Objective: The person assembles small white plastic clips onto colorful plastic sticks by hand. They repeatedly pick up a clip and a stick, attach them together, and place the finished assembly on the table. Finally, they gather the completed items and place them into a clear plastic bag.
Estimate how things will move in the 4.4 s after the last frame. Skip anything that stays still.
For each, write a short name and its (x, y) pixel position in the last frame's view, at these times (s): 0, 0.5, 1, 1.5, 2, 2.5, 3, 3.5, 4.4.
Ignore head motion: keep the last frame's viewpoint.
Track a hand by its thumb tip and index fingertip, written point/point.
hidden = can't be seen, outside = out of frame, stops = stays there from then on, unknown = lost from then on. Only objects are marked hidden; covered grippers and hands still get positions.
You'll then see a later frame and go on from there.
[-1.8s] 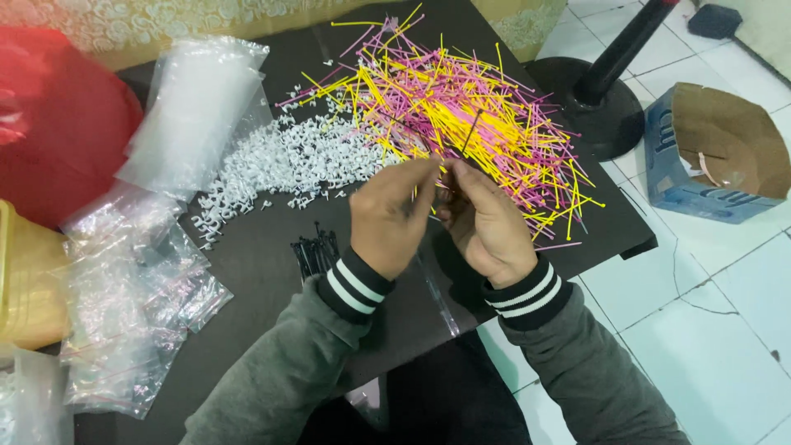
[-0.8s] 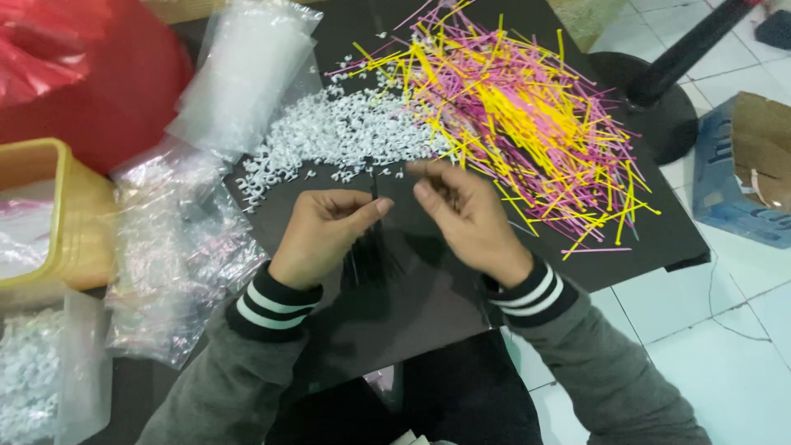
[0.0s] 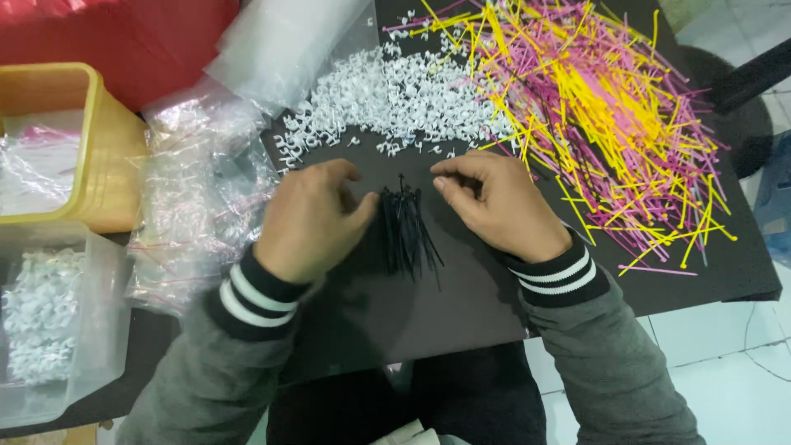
small bunch of black plastic sticks: hidden hidden hidden hidden hidden (581, 142) (596, 133) (637, 111) (663, 87)
left hand: (377, 202)/(361, 184) (402, 242)/(361, 207) (388, 177)/(381, 170) (446, 154)/(445, 153) (588, 119)/(593, 119) (587, 126)/(589, 129) (579, 125)/(584, 126) (580, 130)/(584, 131) (584, 116)/(585, 120)
right hand: (440, 180)/(434, 172) (433, 202)/(419, 179) (473, 178)/(466, 166) (605, 172)/(611, 164) (606, 169)/(608, 160) (594, 164)/(602, 157) (614, 150)/(616, 147) (644, 129)/(643, 124) (687, 96)/(681, 84)

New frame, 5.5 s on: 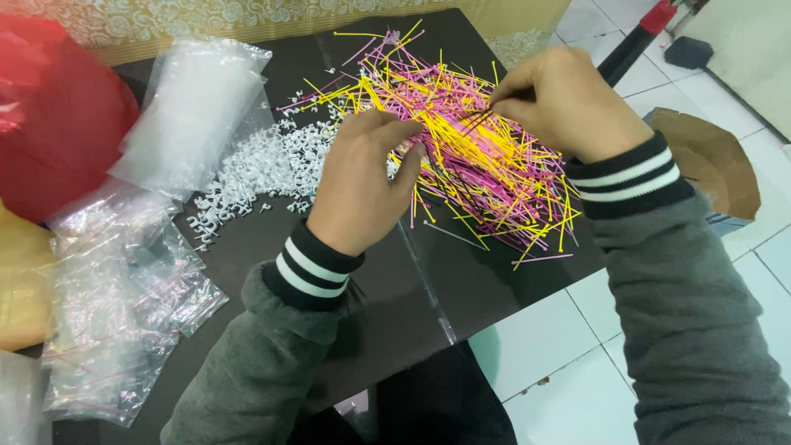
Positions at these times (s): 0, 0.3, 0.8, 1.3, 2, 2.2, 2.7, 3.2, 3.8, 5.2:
small bunch of black plastic sticks: (478, 119) (425, 174) (328, 215) (364, 247) hidden hidden hidden hidden hidden hidden
left hand: (422, 147)/(423, 129) (424, 188)/(421, 213) (326, 231)/(349, 241) (302, 277)/(283, 258) (362, 340)/(316, 212) (360, 322)/(321, 221) (368, 228)/(351, 204) (396, 165)/(390, 156) (369, 155)/(370, 153) (397, 167)/(386, 152)
right hand: (499, 105)/(495, 103) (426, 169)/(424, 165) (328, 181)/(320, 176) (350, 230)/(352, 222) (345, 244)/(330, 224) (344, 242)/(332, 223) (434, 184)/(438, 180) (434, 156)/(446, 158) (461, 135)/(460, 143) (416, 160)/(416, 159)

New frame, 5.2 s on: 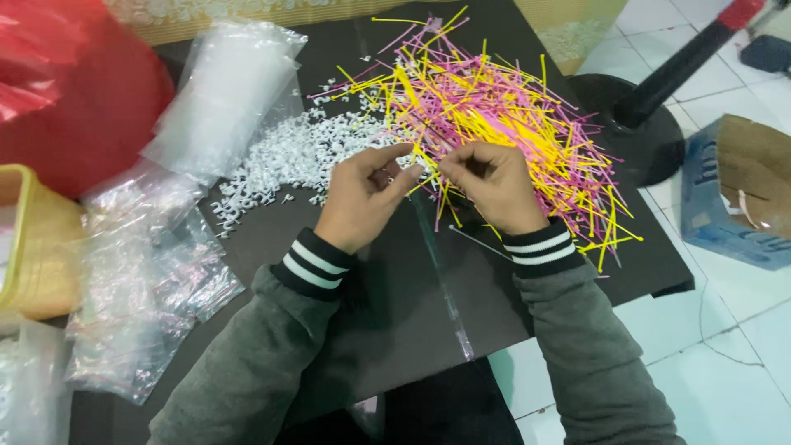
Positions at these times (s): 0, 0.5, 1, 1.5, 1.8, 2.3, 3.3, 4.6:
small bunch of black plastic sticks: (429, 163) (427, 162) (429, 179) (402, 160) (405, 166) (398, 190) hidden hidden
left hand: (419, 172)/(410, 155) (405, 170)/(411, 177) (426, 188)/(427, 194) (400, 157)/(398, 137) (403, 157)/(407, 146) (392, 216)/(401, 208) (368, 223)/(350, 222) (386, 210)/(387, 200)
right hand: (442, 165)/(441, 163) (440, 157)/(444, 146) (430, 163)/(433, 156) (419, 177)/(408, 197) (416, 175)/(403, 201) (410, 179)/(408, 184) (375, 221)/(369, 201) (523, 176)/(522, 169)

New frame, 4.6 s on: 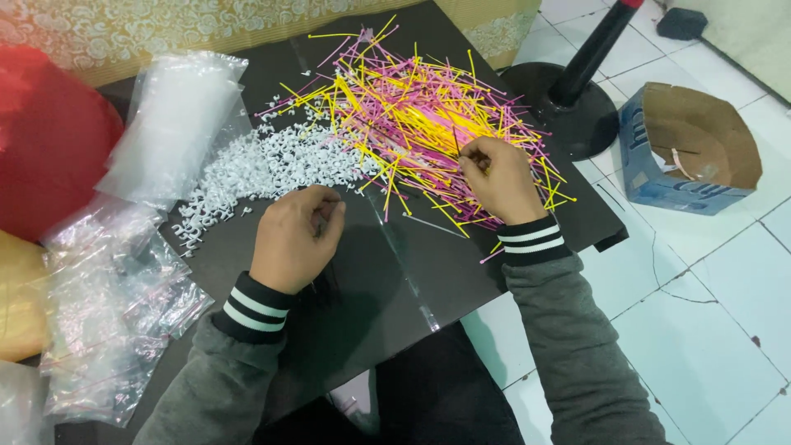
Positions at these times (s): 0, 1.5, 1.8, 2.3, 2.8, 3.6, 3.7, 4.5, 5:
black plastic stick: (459, 146) hidden hidden (456, 137) (473, 126) (476, 126) (468, 129) (446, 122) (319, 268)
left hand: (338, 208)/(338, 199) (339, 220)/(339, 213) (339, 221)/(339, 214) (338, 223)/(338, 214) (338, 223)/(338, 215) (339, 221)/(340, 214) (339, 221)/(341, 214) (315, 207)/(315, 200) (231, 191)/(233, 190)
right hand: (462, 161)/(461, 155) (458, 164)/(459, 154) (454, 164)/(456, 158) (460, 153)/(465, 150) (464, 137)/(467, 140) (467, 116)/(473, 133) (458, 121)/(466, 138) (442, 114)/(442, 119) (320, 257)/(315, 257)

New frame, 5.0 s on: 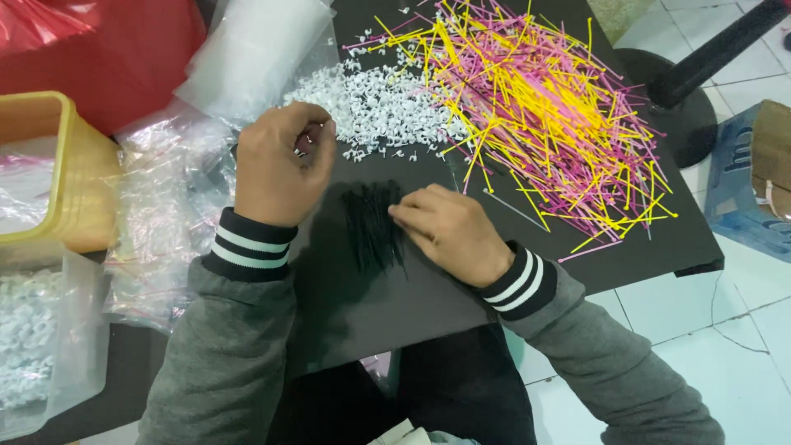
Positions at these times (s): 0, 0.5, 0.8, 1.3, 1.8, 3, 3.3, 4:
left hand: (325, 124)/(329, 124) (362, 152)/(357, 149) (371, 153)/(370, 147) (475, 60)/(457, 60) (472, 51)/(476, 61) (466, 67)/(466, 76) (470, 73)/(469, 79) (478, 60)/(475, 64)
right hand: (400, 217)/(395, 216) (493, 123)/(492, 116) (478, 105)/(485, 103) (495, 87)/(495, 84) (494, 86)/(494, 79) (497, 81)/(499, 80) (500, 78)/(504, 78) (519, 52)/(517, 47)

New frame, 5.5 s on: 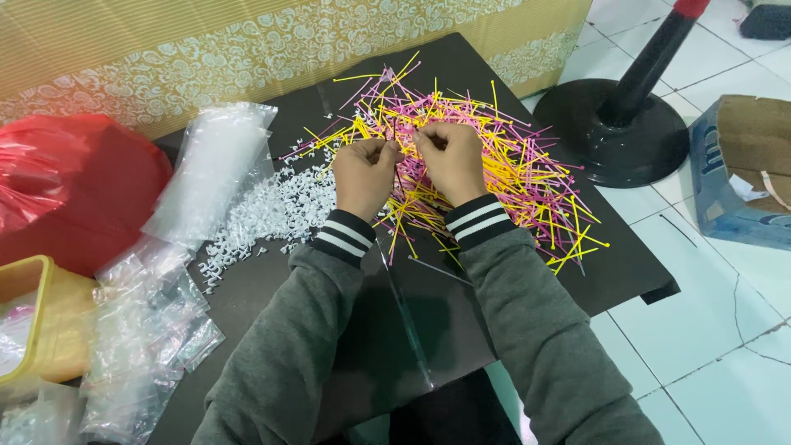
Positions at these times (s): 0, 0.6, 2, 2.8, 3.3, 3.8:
small bunch of black plastic sticks: (398, 161) (406, 174) (313, 218) hidden hidden hidden
left hand: (393, 144)/(401, 150) (401, 150)/(409, 157) (310, 215)/(317, 209) (308, 372)/(262, 278) (300, 375)/(264, 280) (321, 376)/(281, 275)
right hand: (416, 134)/(413, 135) (400, 138)/(407, 123) (314, 237)/(323, 253) (333, 289)/(338, 292) (337, 277)/(337, 275) (334, 291)/(324, 268)

